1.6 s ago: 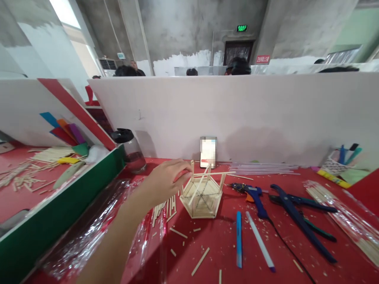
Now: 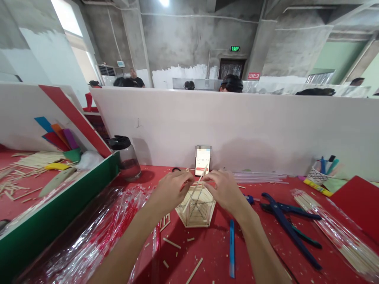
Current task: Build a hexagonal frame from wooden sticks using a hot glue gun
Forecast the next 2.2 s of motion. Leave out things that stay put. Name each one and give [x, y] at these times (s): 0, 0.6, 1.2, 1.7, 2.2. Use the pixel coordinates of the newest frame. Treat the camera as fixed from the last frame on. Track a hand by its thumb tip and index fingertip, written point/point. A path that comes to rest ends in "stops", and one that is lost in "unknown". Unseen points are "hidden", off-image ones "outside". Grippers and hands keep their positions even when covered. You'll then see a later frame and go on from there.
left hand: [191, 182]/[192, 186] [190, 182]/[193, 186] [190, 182]/[193, 186] [190, 182]/[193, 183] [160, 163]/[161, 160]
right hand: [203, 183]/[200, 183] [202, 183]/[199, 184] [202, 183]/[199, 182] [203, 183]/[199, 182] [216, 177]/[211, 177]

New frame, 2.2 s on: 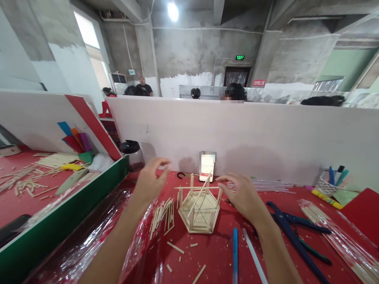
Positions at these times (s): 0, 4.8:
clear water bottle with black lid: [133, 155] [98, 269]
left hand: [167, 168]/[168, 165] [152, 242]/[112, 191]
right hand: [220, 183]/[215, 183] [264, 202]/[254, 193]

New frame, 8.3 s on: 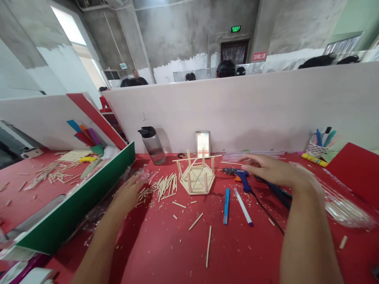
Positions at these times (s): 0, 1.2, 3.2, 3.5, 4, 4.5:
clear and red plastic wrappers: [113, 200] [120, 195] [123, 199] stops
left hand: [136, 193]/[148, 182] [148, 193]/[147, 194] unknown
right hand: [243, 167]/[238, 162] [241, 167]/[238, 164] [233, 175]/[238, 179] [233, 175]/[239, 180] stops

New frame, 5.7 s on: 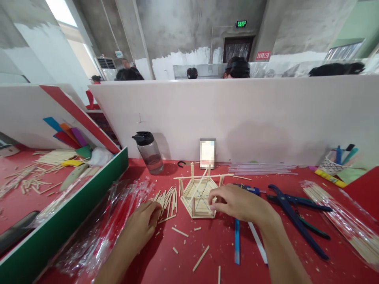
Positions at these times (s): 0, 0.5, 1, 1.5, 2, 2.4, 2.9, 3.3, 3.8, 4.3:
hexagonal wooden stick frame: [201, 197] [207, 197] [207, 197] [208, 195] [205, 194] [205, 194] [205, 194] [201, 192] stops
short wooden stick: hidden hidden hidden hidden [164, 184] [217, 171] [209, 173] [183, 162] [206, 168] [215, 175]
left hand: [161, 210]/[161, 214] [166, 215]/[169, 213] [174, 213]/[177, 214] [160, 209]/[170, 201] [155, 189]/[156, 188] [210, 167]/[211, 171] [206, 169]/[203, 174] [171, 161]/[173, 164] [193, 169]/[196, 170] [195, 166]/[204, 167]
right hand: [213, 206]/[212, 210] [226, 198]/[225, 203] [228, 198]/[227, 203] [231, 192]/[230, 199] [229, 183]/[224, 180] [225, 175]/[219, 174] [223, 176]/[217, 176] [223, 207]/[209, 211] [221, 180]/[222, 176] [231, 174]/[227, 177]

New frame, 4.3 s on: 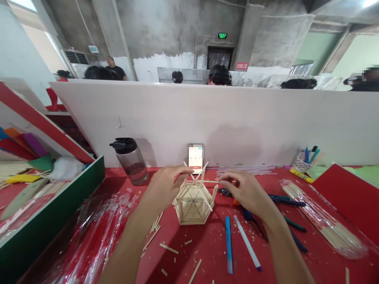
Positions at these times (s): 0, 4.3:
short wooden stick: [205, 181] [170, 242]
right hand: [221, 180]/[217, 183] [288, 164]/[277, 170]

